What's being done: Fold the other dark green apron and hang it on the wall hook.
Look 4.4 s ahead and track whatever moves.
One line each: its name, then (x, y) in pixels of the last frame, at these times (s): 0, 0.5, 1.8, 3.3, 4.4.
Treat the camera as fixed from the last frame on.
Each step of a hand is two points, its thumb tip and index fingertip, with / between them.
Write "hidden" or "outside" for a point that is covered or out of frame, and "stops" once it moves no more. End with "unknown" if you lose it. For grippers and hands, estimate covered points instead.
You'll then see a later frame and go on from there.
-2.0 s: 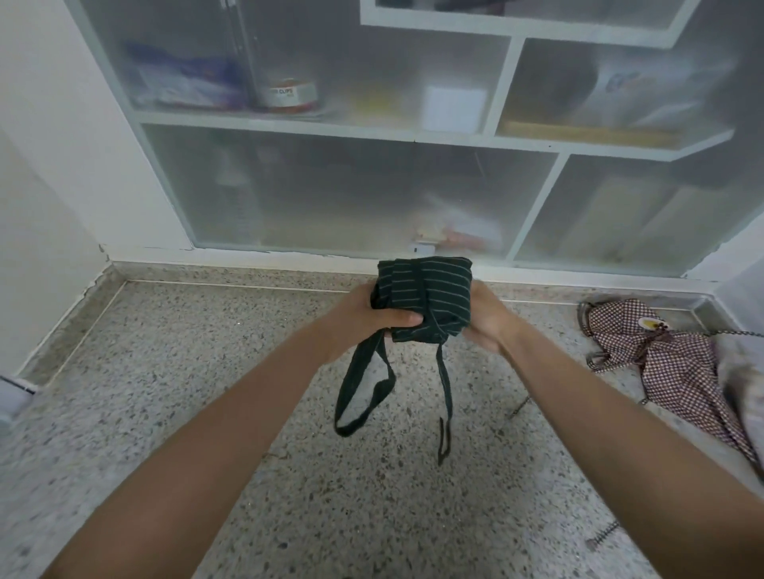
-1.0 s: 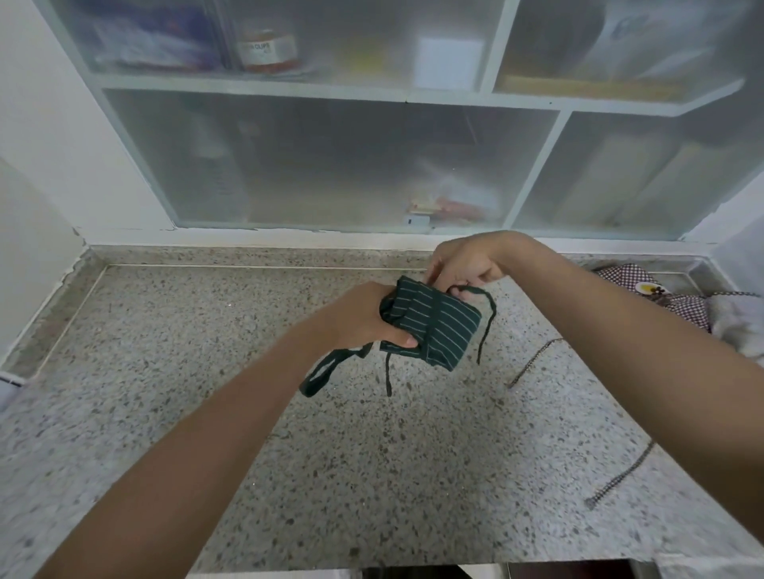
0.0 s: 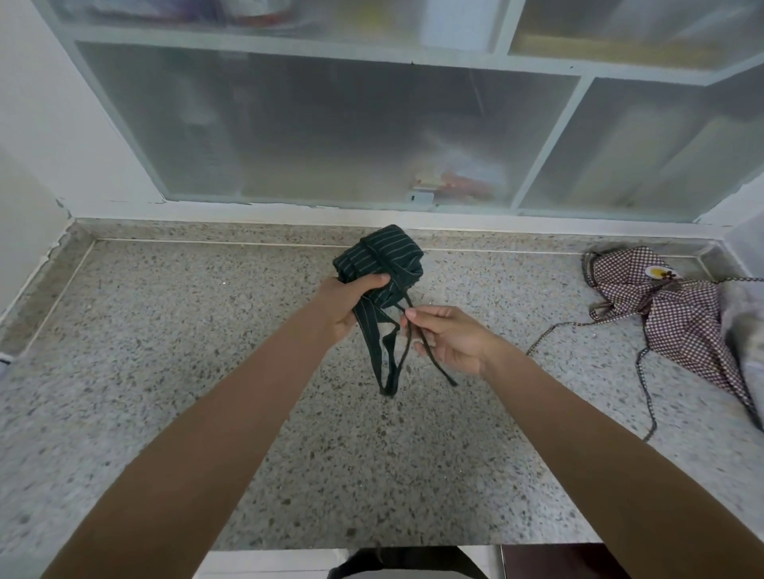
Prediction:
dark green striped apron: (381, 265) (371, 349) (384, 369) (374, 369) (383, 385)
left hand: (389, 280)/(385, 275) (368, 350)/(326, 333) (381, 346)/(380, 343) (345, 334)/(347, 340) (362, 353)/(375, 336)
right hand: (404, 314)/(398, 318) (395, 341)/(395, 348) (387, 333)/(388, 339) (401, 343)/(395, 344) (382, 355)/(382, 348)

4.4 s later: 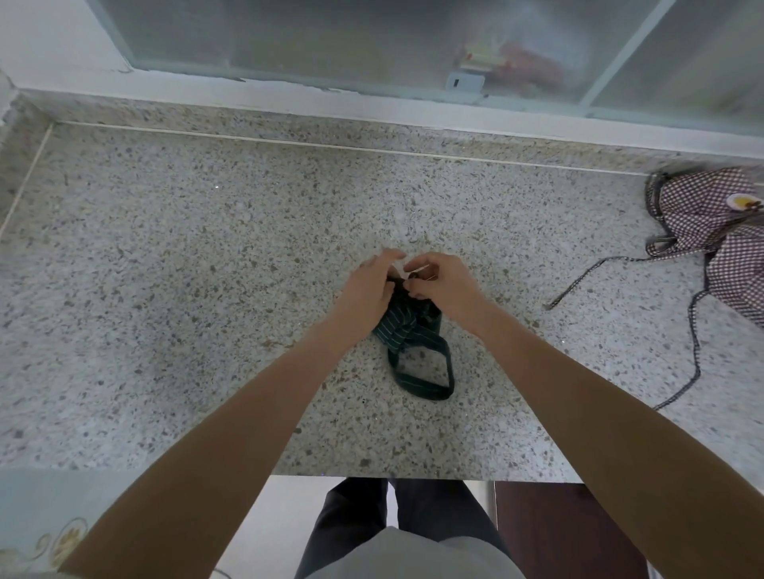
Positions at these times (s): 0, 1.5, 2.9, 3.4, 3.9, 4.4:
dark green striped apron: (406, 318) (396, 317) (399, 286) (393, 281) (406, 260) (430, 243)
left hand: (384, 281)/(400, 262) (399, 276)/(398, 290) (374, 258)/(372, 263) (349, 332)/(375, 316) (367, 235)/(371, 252) (406, 103)/(423, 74)
right hand: (406, 283)/(407, 276) (415, 299)/(411, 283) (418, 271)/(425, 279) (416, 330)/(417, 259) (440, 262)/(448, 255) (507, 180)/(498, 152)

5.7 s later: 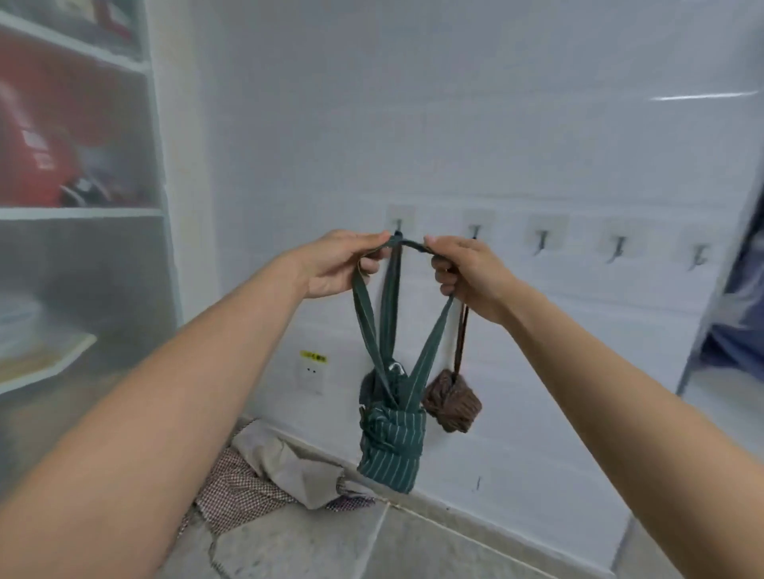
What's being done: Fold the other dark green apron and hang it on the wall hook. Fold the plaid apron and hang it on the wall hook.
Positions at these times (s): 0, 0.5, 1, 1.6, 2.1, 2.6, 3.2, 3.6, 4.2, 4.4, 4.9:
dark green striped apron: (392, 442) (512, 379) (519, 412) (512, 413) (511, 414) stops
brown plaid apron with rabbit print: (257, 484) (257, 484) (257, 484) (257, 484) (257, 484) (257, 484) (257, 484) (243, 491) (244, 498) (243, 488) (229, 469)
left hand: (389, 239)/(394, 246) (536, 217)/(533, 234) (525, 239)/(525, 236) (527, 244)/(526, 246) (525, 255)/(529, 251) (532, 267)/(531, 257) (308, 394)/(313, 390) (216, 481)/(199, 460) (197, 446)/(203, 443) (195, 441)/(190, 427) (139, 383)/(151, 380)
right hand: (423, 242)/(434, 253) (565, 229)/(570, 250) (565, 253)/(570, 261) (569, 256)/(564, 256) (565, 262)/(563, 264) (541, 276)/(549, 260) (357, 398)/(348, 392) (258, 479)/(259, 446) (200, 473)/(216, 429) (222, 433)/(217, 439) (265, 401)/(250, 398)

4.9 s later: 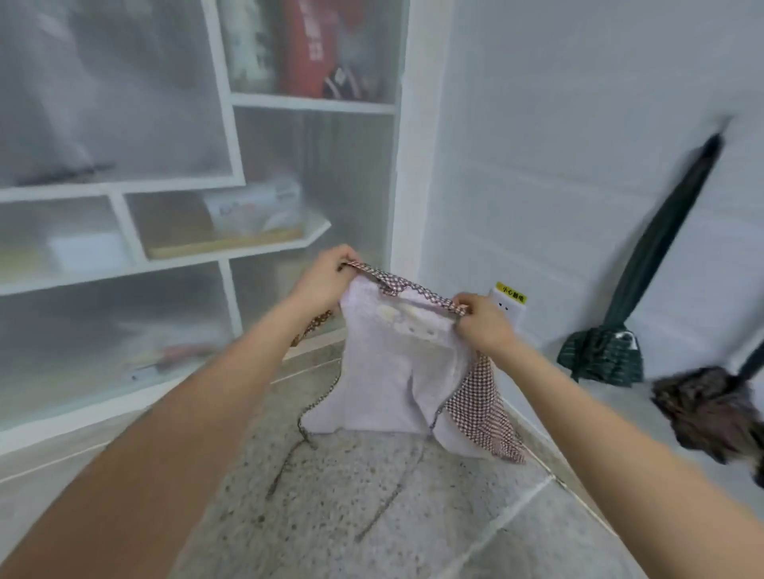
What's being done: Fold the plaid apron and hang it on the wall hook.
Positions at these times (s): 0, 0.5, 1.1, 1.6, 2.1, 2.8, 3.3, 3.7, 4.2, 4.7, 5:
brown plaid apron with rabbit print: (406, 370) hidden hidden hidden hidden outside (26, 570) outside (107, 559) (123, 548) (121, 578)
left hand: (354, 268)/(364, 267) (281, 363)/(247, 342) outside outside outside (36, 485)/(41, 422) (126, 522)/(133, 475) (139, 562)/(153, 480) (219, 550)/(210, 469) (221, 551)/(213, 470) (143, 517)/(147, 480)
right hand: (456, 322)/(441, 314) (426, 290)/(415, 333) (271, 324)/(227, 340) (150, 429)/(27, 481) (117, 550)/(80, 433) (161, 445)/(137, 415) (178, 473)/(181, 450) (241, 495)/(244, 473) (267, 479)/(262, 485) (286, 442)/(278, 430) (200, 502)/(190, 471)

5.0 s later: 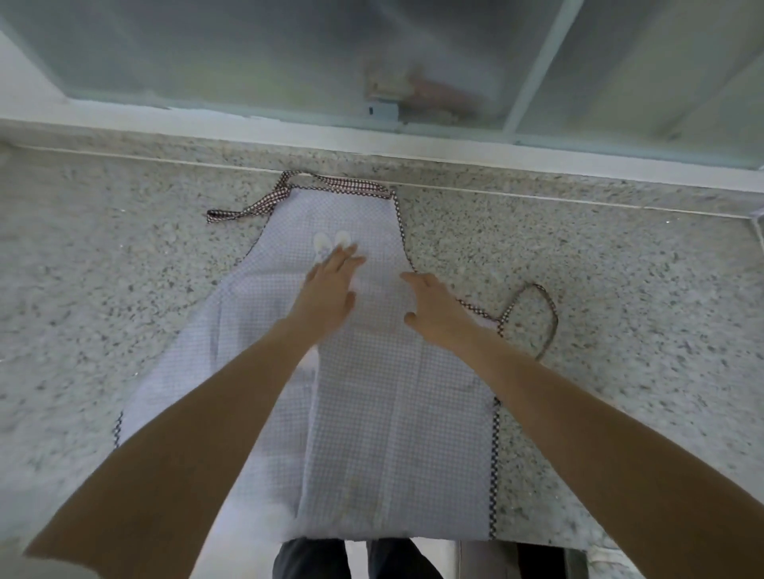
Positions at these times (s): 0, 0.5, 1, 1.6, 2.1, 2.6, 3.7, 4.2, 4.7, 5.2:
brown plaid apron with rabbit print: (334, 376) (305, 376) (284, 372) (296, 381) (283, 394) (254, 408) (356, 438) (410, 410) stops
left hand: (350, 289)/(361, 251) (221, 310)/(215, 304) (192, 311)/(201, 292) (218, 452)/(247, 341) (212, 433)/(209, 378) (108, 447)/(128, 426) (319, 456)/(338, 417) (368, 500)/(371, 408) (366, 510)/(368, 404) (376, 506)/(382, 415)
right hand: (405, 309)/(402, 267) (289, 358)/(303, 278) (286, 349)/(312, 288) (308, 401)/(347, 349) (254, 473)/(284, 399) (216, 526)/(244, 423) (466, 503)/(456, 476) (483, 509)/(493, 444) (520, 528)/(529, 470) (511, 498)/(519, 493)

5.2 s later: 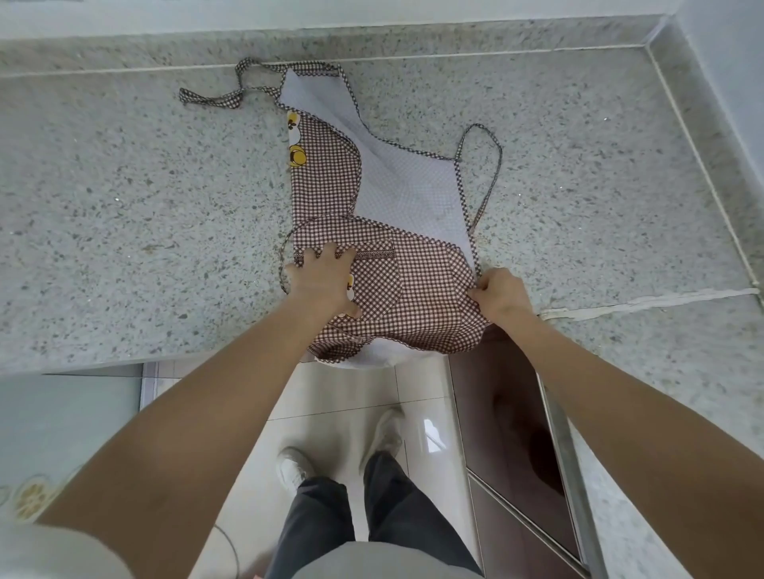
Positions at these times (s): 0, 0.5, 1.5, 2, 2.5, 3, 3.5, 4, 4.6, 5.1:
brown plaid apron with rabbit print: (376, 233) (377, 231) (376, 206) (386, 217) (381, 214) (368, 194) (367, 186) (361, 191) (378, 221) (389, 221)
left hand: (362, 315)/(353, 246) (356, 275)/(344, 218) (409, 102)/(427, 74) (377, 206)/(372, 147) (322, 147)/(321, 125) (297, 100)/(309, 57) (305, 71)/(301, 70) (292, 86)/(298, 66) (365, 176)/(362, 133) (402, 172)/(410, 146)
right hand: (474, 287)/(481, 288) (451, 257)/(453, 234) (447, 143)/(449, 157) (464, 167)/(461, 175) (403, 124)/(403, 107) (348, 101)/(343, 85) (351, 75)/(346, 66) (353, 94)/(347, 90) (439, 152)/(435, 160) (458, 164)/(455, 168)

